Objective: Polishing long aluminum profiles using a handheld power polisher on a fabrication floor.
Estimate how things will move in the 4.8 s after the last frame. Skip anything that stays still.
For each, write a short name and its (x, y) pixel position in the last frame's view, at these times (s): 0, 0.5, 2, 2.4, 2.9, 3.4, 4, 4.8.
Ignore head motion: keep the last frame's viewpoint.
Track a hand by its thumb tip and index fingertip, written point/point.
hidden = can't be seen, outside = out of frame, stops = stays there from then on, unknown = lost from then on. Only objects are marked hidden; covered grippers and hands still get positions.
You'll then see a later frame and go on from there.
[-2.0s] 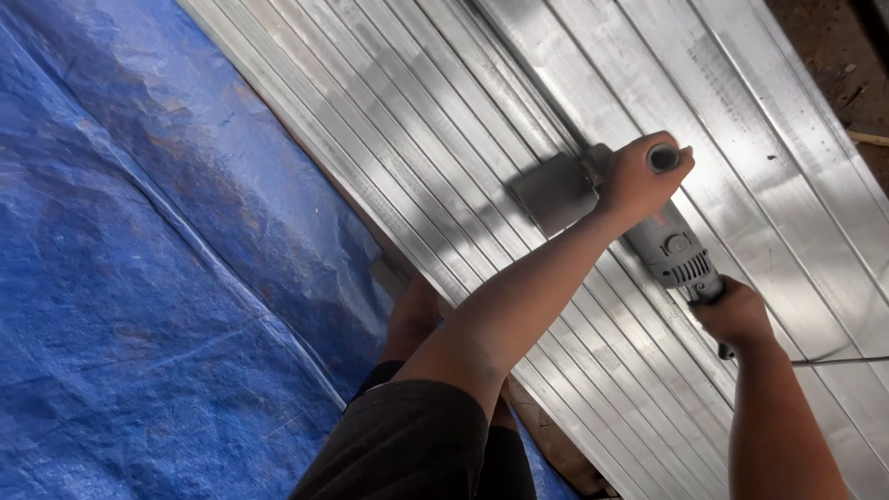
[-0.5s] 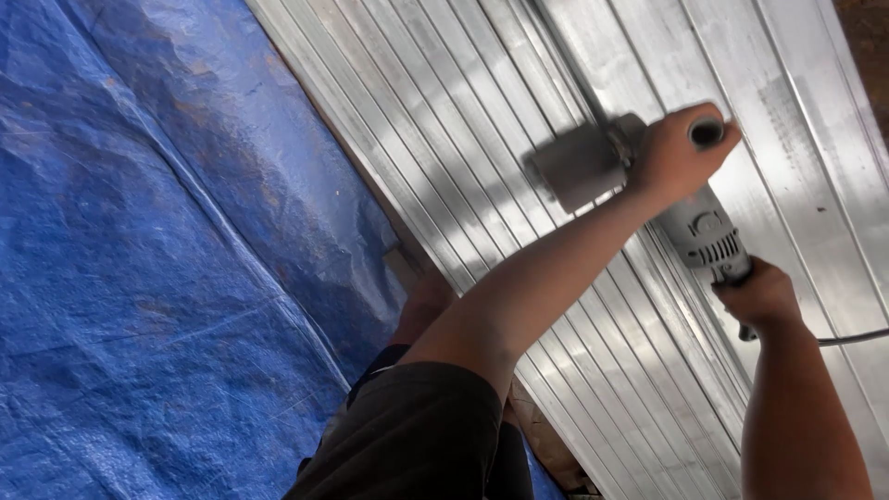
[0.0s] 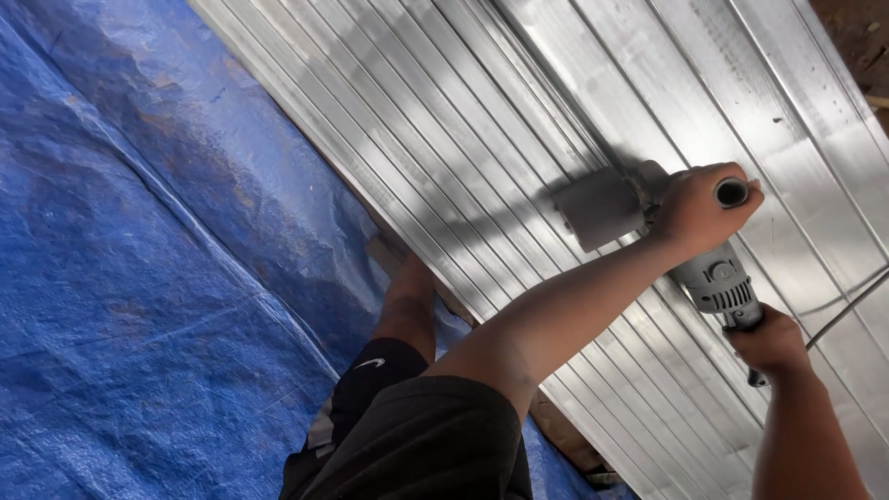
gray corded drum polisher: (699, 261) (634, 189) (546, 21) (543, 57) outside outside (536, 76) outside
left hand: (756, 182)/(739, 196) (670, 91)/(647, 117) outside outside unknown
right hand: (730, 332)/(740, 319) (683, 271)/(692, 257) (613, 115)/(627, 102) (602, 147)/(616, 138) (520, 30)/(535, 27) (510, 38)/(528, 26) (607, 175)/(620, 163) (493, 28)/(505, 29)

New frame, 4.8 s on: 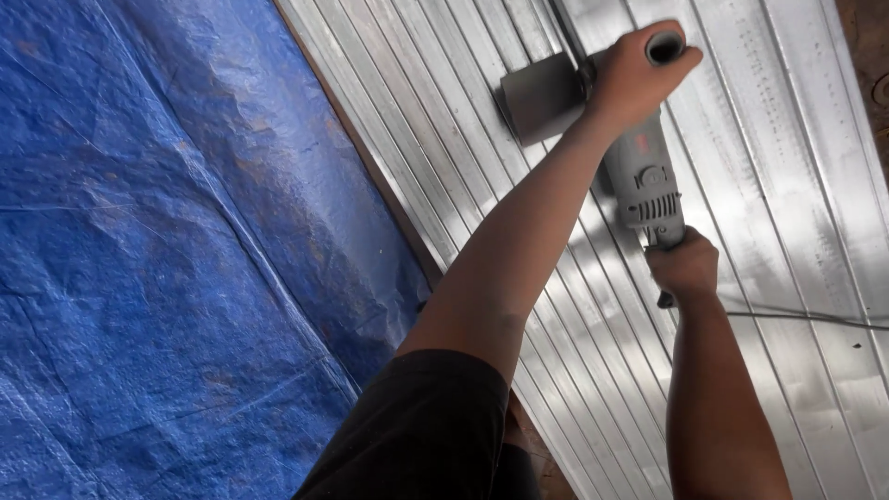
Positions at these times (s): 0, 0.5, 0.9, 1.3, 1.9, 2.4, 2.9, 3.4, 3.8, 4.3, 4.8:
gray corded drum polisher: (633, 144) (655, 204) (654, 267) (583, 182) (576, 157) (626, 298) (598, 267) (512, 136) (512, 164) (577, 286) (536, 251)
left hand: (696, 52)/(671, 66) (733, 130)/(723, 127) (708, 204)/(692, 219) (611, 102)/(597, 119) (609, 67)/(596, 82) (672, 251)/(662, 258) (635, 203)/(622, 216) (529, 45)/(510, 64) (527, 83)/(512, 98) (609, 233)/(599, 243) (551, 195)/(544, 208)
right hand: (656, 252)/(661, 247) (668, 302)/(674, 298) (682, 349)/(690, 338) (637, 270)/(645, 260) (616, 252)/(627, 243) (652, 376)/(672, 361) (622, 347)/(642, 328) (565, 238)/(572, 230) (563, 255)/(575, 245) (601, 361)/(625, 342) (576, 324)/(599, 305)

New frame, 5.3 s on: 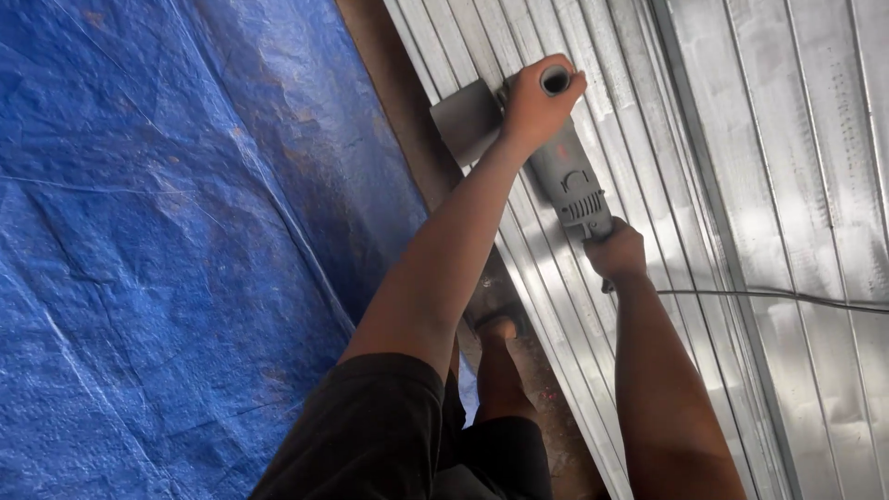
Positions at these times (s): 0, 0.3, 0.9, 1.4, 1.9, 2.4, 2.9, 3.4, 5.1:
gray corded drum polisher: (554, 153) (570, 206) (649, 356) (626, 289) (586, 214) (638, 327) (613, 270) (556, 129) (534, 52)
left hand: (585, 76)/(570, 93) (612, 139)/(603, 144) (704, 314)/(690, 326) (683, 240)/(672, 251) (621, 147)/(612, 166) (695, 283)/(684, 282) (670, 220)/(662, 224) (590, 21)/(580, 46) outside
right hand: (590, 242)/(599, 234) (597, 281)/(607, 273) (662, 415)/(666, 402) (636, 355)/(654, 339) (615, 288)/(630, 269) (647, 386)/(658, 374) (624, 340)/(639, 327) (586, 219)/(603, 204) (561, 152)/(580, 145)

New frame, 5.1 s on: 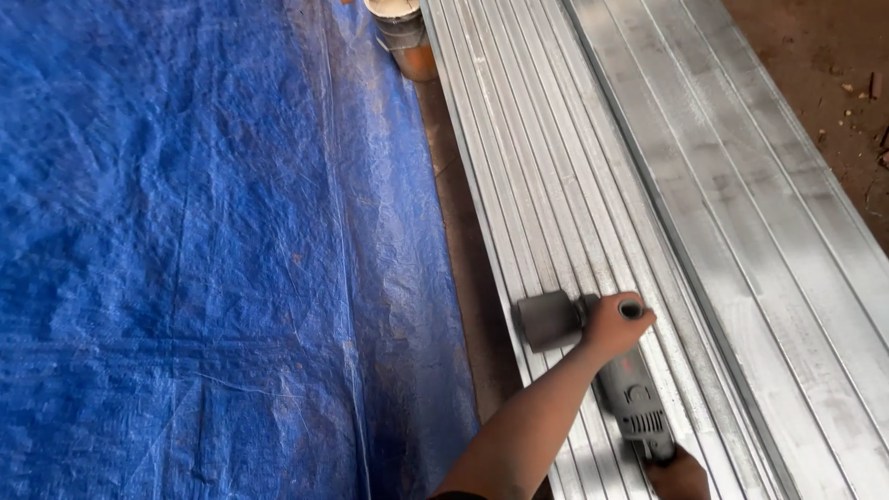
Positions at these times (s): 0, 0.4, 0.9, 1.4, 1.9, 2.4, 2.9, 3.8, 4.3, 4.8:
gray corded drum polisher: (620, 368) (638, 364) (693, 490) (631, 413) (609, 343) (671, 470) outside (649, 362) outside (726, 437)
left hand: (652, 312)/(641, 320) (672, 304)/(662, 314) (738, 431)/(725, 443) (665, 350)/(655, 362) (630, 279)/(622, 292) (713, 409)/(700, 421) (704, 460)/(695, 471) (687, 296)/(677, 305) (813, 452)/(800, 461) (777, 370)/(762, 379)
right hand: (640, 454)/(659, 448) (663, 460)/(669, 456) outside outside (646, 442)/(659, 432) outside outside (679, 464)/(693, 457) outside outside

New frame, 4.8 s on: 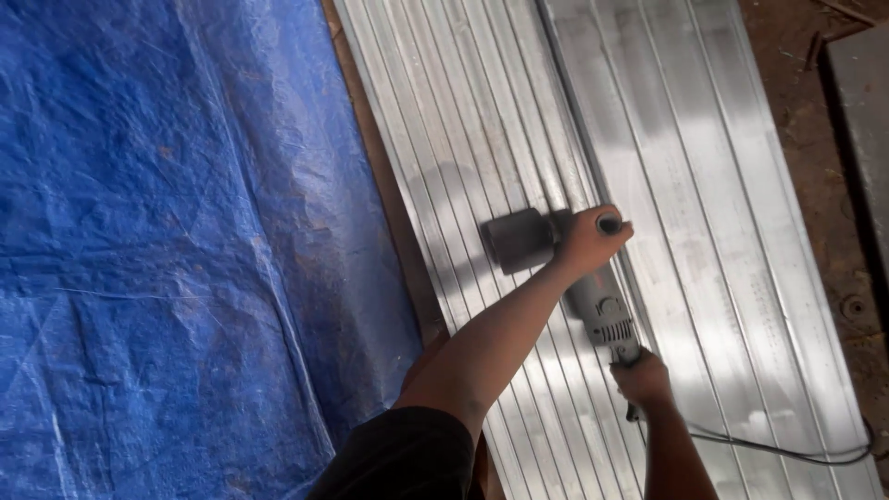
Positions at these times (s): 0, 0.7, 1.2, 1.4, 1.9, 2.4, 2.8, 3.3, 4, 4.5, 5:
gray corded drum polisher: (590, 286) (572, 230) (636, 352) (652, 359) (621, 265) (601, 194) (634, 271) (672, 390) (637, 286) (613, 184) (616, 213)
left hand: (631, 222)/(619, 232) (606, 155)/(594, 171) (688, 305)/(672, 314) (712, 314)/(695, 321) (675, 206)/(662, 213) (639, 122)/(626, 130) (686, 210)/(678, 212) (732, 350)/(716, 355) (692, 229)/(680, 234) (659, 108)/(641, 116) (664, 140)/(647, 150)
right hand: (613, 369)/(622, 363) (596, 312)/(610, 304) (653, 432)/(659, 426) (666, 441)/(672, 436) (638, 349)/(647, 349) (631, 284)/(637, 281) (655, 357)/(659, 354) (682, 472)/(688, 471) (658, 374)/(663, 372) (638, 281)/(643, 279) (642, 305)/(647, 304)

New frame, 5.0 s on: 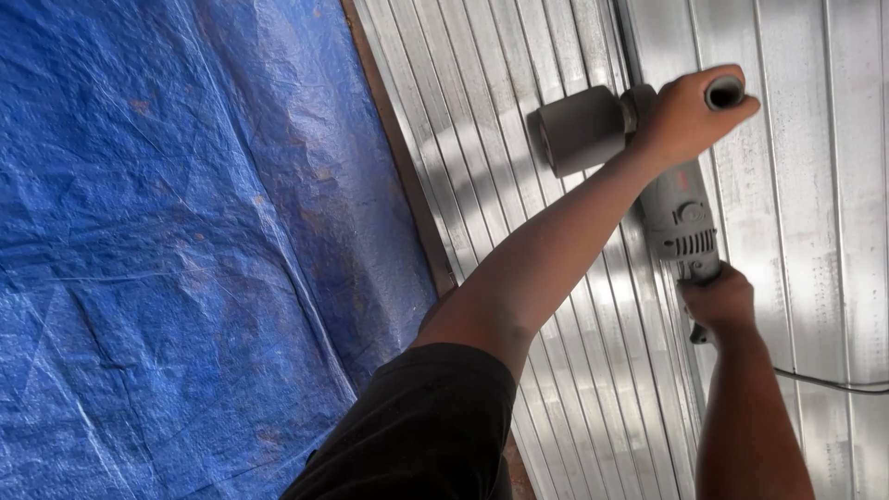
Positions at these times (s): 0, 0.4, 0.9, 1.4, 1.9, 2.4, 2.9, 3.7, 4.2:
gray corded drum polisher: (671, 185) (673, 291) (646, 315) (622, 205) (613, 91) (648, 187) (639, 230) (544, 167) (554, 275)
left hand: (757, 102)/(729, 113) (751, 245)/(726, 249) (708, 279)/(696, 287) (689, 126)/(673, 139) outside (742, 99)/(726, 108) (715, 141)/(695, 155) (578, 67)/(564, 88) (600, 210)/(586, 222)
right hand: (685, 288)/(690, 285) (680, 375)/(687, 371) (654, 391)/(672, 378) (630, 303)/(650, 292) (624, 213)/(631, 213) (652, 285)/(658, 287) (643, 322)/(656, 319) (564, 269)/(592, 257) (567, 356)/(585, 348)

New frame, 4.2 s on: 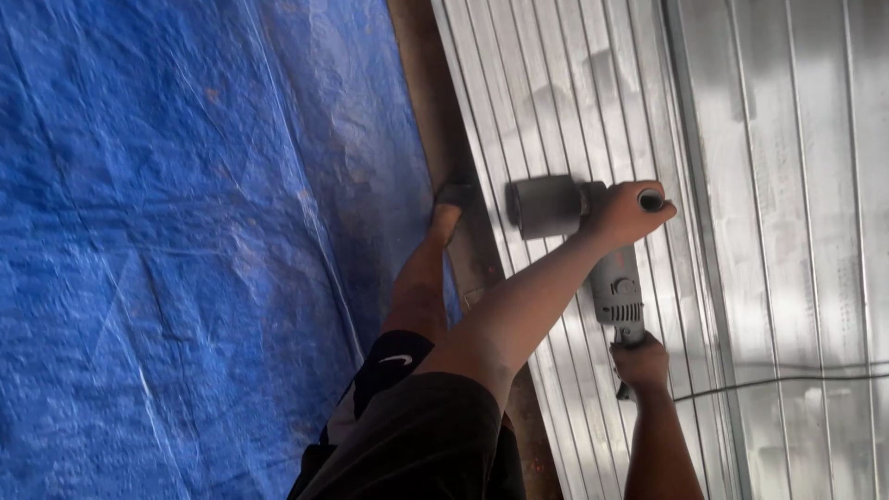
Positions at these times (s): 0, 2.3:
gray corded drum polisher: (611, 264) (552, 119)
left hand: (671, 198)/(656, 209) (616, 35)/(607, 52)

